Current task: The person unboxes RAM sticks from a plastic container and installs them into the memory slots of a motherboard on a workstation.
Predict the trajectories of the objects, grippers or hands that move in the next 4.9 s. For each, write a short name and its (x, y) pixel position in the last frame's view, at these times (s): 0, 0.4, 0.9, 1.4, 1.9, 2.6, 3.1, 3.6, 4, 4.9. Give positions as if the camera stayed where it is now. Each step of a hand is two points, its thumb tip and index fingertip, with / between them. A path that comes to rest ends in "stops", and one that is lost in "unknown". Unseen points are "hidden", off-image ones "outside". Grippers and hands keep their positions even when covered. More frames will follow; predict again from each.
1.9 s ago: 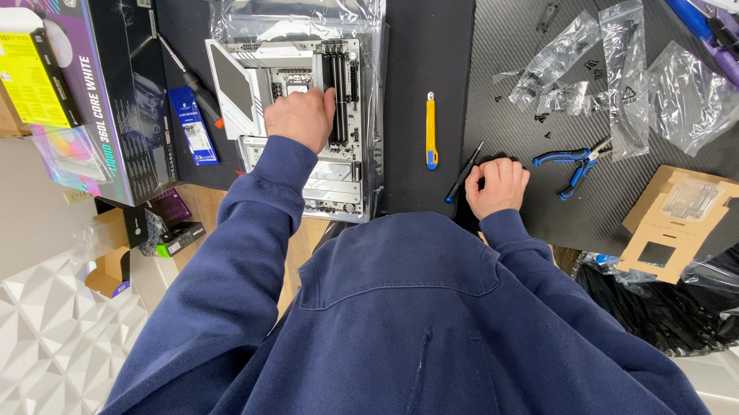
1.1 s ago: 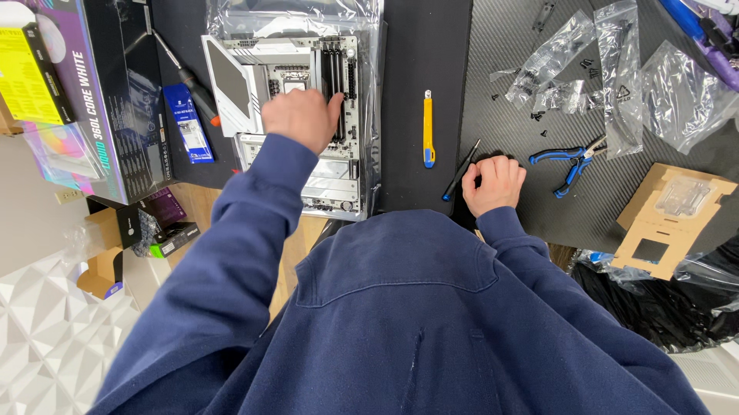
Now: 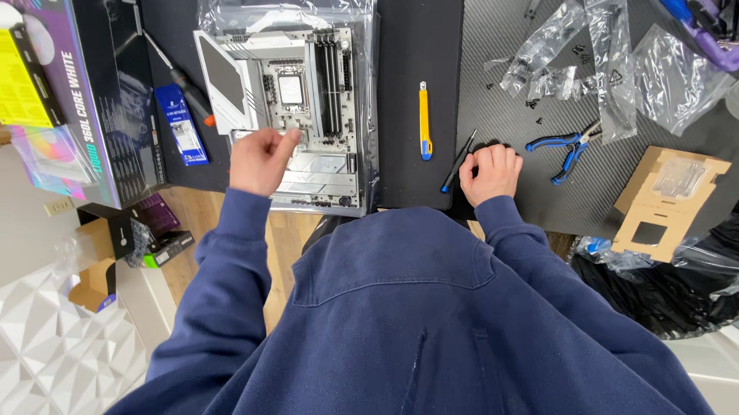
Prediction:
clear plastic RAM clamshell: hidden outside outside outside outside outside outside outside outside (198, 220)
dark grey RAM stick: hidden hidden outside outside outside outside outside outside outside (182, 209)
dark grey RAM stick: hidden hidden outside outside outside outside outside outside outside (213, 248)
left hand: (299, 133)/(286, 154) (268, 81)/(255, 76) (298, 61)/outside (299, 62)/(310, 5) (310, 67)/(320, 11) (297, 57)/(310, 9) (164, 159)/(165, 160) (156, 223)/(168, 224) (179, 244)/(190, 245) (205, 280)/(174, 232)
right hand: (471, 157)/(478, 166) (460, 163)/(480, 147) (322, 141)/(378, 122) (309, 131)/(370, 121) (315, 132)/(372, 123) (312, 132)/(372, 120) (382, 109)/(392, 103) outside outside (226, 235)/(241, 214)

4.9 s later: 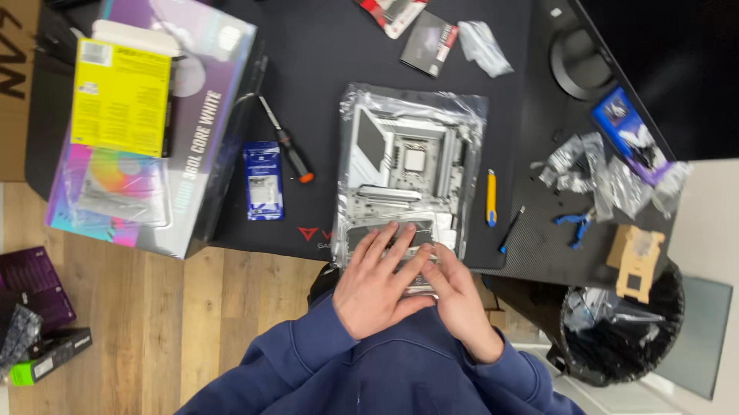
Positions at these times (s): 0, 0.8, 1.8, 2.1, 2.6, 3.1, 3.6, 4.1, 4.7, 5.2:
clear plastic RAM clamshell: (390, 248) (416, 320) (297, 220) (295, 219) (296, 216) (291, 213) (294, 208) (295, 207) (311, 208) (305, 224)
dark grey RAM stick: (390, 234) hidden hidden hidden hidden hidden hidden hidden (316, 194) (305, 209)
dark grey RAM stick: (410, 274) hidden hidden hidden hidden hidden hidden hidden (307, 220) (304, 238)
left hand: (432, 299)/(429, 245) (447, 381)/(434, 335) (295, 258)/(301, 224) (292, 257)/(299, 221) (292, 254)/(300, 223) (291, 253)/(297, 222) (290, 251)/(299, 219) (290, 245)/(301, 223) (270, 224)/(275, 217) (259, 237)/(274, 224)
right hand: (426, 261)/(425, 246) (432, 352)/(417, 327) (297, 249)/(307, 213) (288, 248)/(301, 213) (300, 246)/(312, 220) (302, 243)/(312, 221) (297, 244)/(309, 215) (293, 241)/(309, 211) (324, 241)/(335, 219) (333, 247)/(332, 230)

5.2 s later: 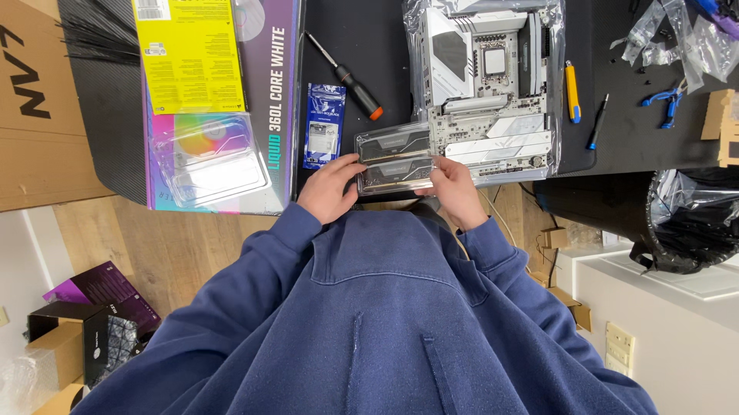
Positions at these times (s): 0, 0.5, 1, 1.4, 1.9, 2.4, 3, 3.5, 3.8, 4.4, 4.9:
clear plastic RAM clamshell: (395, 159) (380, 163) (383, 167) (391, 169) (394, 169) (395, 171) (395, 170) (394, 171) (388, 167) (385, 161) (384, 161)
left hand: (351, 184)/(363, 167) (363, 190)/(368, 174) (374, 202)/(379, 182) (383, 209)/(387, 182) (385, 209)/(388, 183) (386, 213)/(387, 186) (386, 213)/(388, 190) (380, 210)/(381, 196) (377, 207)/(378, 197) (374, 201)/(379, 185) (359, 188)/(366, 175)
right hand: (433, 174)/(424, 160) (382, 167)/(386, 165) (372, 189)/(392, 164) (381, 191)/(395, 163) (384, 192)/(396, 164) (383, 192)/(394, 163) (384, 193)/(394, 163) (378, 193)/(383, 162) (378, 194)/(386, 163) (375, 187)/(391, 162) (396, 187)/(400, 159)

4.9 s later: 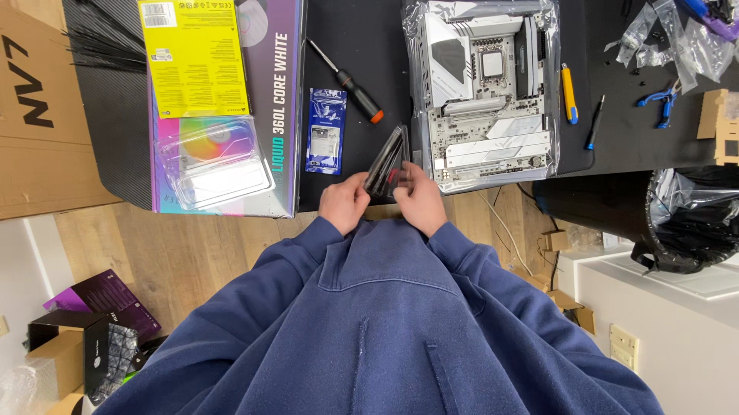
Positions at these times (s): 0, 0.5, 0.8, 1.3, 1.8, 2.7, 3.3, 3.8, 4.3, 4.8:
clear plastic RAM clamshell: (387, 164) (375, 157) (369, 145) (256, 192) (267, 220) (276, 175) (283, 189) (304, 229) (330, 245) (334, 247)
dark grey RAM stick: hidden (382, 167) (380, 155) (268, 186) (267, 176) (266, 158) (271, 170) (291, 213) (318, 233) (322, 237)
dark grey RAM stick: hidden (362, 159) (356, 147) (239, 202) (254, 198) (281, 190) (299, 207) (320, 247) (341, 266) (343, 269)
left hand: (362, 191)/(369, 178) (353, 177)/(348, 168) (341, 173)/(340, 160) (250, 226)/(241, 218) (264, 205)/(279, 212) (256, 205)/(247, 229) (123, 257)/(40, 278) (299, 201)/(295, 206) (328, 217)/(318, 223) (336, 215)/(324, 224)
right hand: (399, 189)/(402, 162) (431, 139)/(413, 127) (441, 58)/(437, 42) (145, 69)/(88, 74) (104, 191)/(42, 161) (295, 170)/(303, 175) (322, 175)/(315, 173) (347, 206)/(341, 205) (378, 204)/(368, 206) (371, 207)/(358, 198)

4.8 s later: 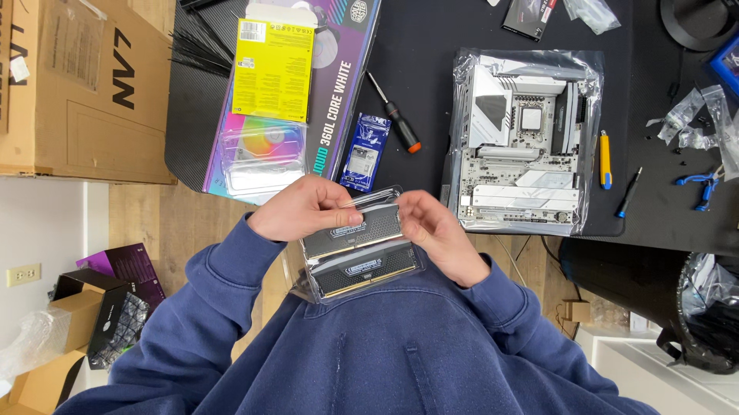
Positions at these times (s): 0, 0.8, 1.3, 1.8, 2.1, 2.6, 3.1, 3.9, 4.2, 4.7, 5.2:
clear plastic RAM clamshell: (358, 246) (362, 242) (358, 236) (342, 239) (313, 267) (318, 262) (340, 249) (355, 259) (356, 261) (360, 258) (360, 249)
dark grey RAM stick: (351, 232) (351, 235) (354, 232) (431, 87) (415, 68) (414, 60) stops
dark grey RAM stick: (363, 267) (364, 269) (361, 265) (347, 262) (320, 289) (326, 285) (351, 274) (363, 281) (362, 283) (362, 291) (365, 296)
left hand: (366, 217)/(354, 223) (368, 232)/(364, 221) (358, 190)/(350, 215) (318, 190)/(312, 221) (287, 223)/(281, 253) (284, 219)/(281, 247) (339, 208)/(337, 233) (354, 216)/(351, 239) (354, 214)/(340, 240) (355, 214)/(346, 237) (357, 208)/(330, 235)
right hand: (399, 216)/(389, 208) (390, 249)/(405, 241) (387, 248)/(390, 219) (465, 88)/(457, 98) (439, 72)/(436, 85) (409, 105)/(401, 99) (388, 245)/(374, 242) (406, 258)/(390, 253) (407, 265)/(391, 253) (408, 293)/(437, 258) (398, 313)/(393, 311)

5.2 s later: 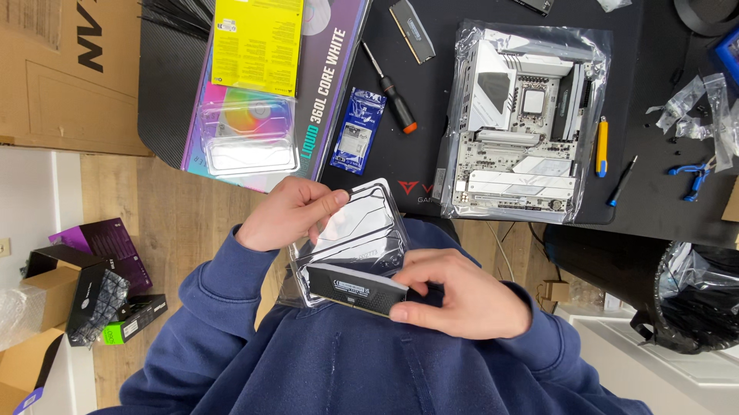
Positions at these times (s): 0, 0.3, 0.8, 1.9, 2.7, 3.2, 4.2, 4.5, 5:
clear plastic RAM clamshell: (350, 240) (335, 238) (308, 253) (387, 184) (530, 230) (417, 228) (264, 152) (235, 184) (159, 120)
clear plastic RAM clamshell: (248, 137) (248, 137) (248, 137) (248, 137) (248, 137) (248, 137) (263, 132) (232, 171) (158, 116)
dark grey RAM stick: (354, 290) (393, 194) outside stops
left hand: (348, 196)/(318, 224) (316, 179)/(312, 213) (278, 211)/(284, 239) (344, 206)/(353, 207) (520, 270)/(508, 269) (401, 267)/(416, 266) (238, 160)/(215, 148) (213, 193)/(201, 182) (153, 134)/(165, 147)
right hand: (389, 313)/(384, 308) (434, 213)/(434, 218) outside/(443, 6) (519, 171)/(513, 137) (552, 268)/(548, 248) (464, 260)/(460, 229) (281, 152)/(312, 141) (251, 183)/(253, 183) (376, 178)/(355, 181)

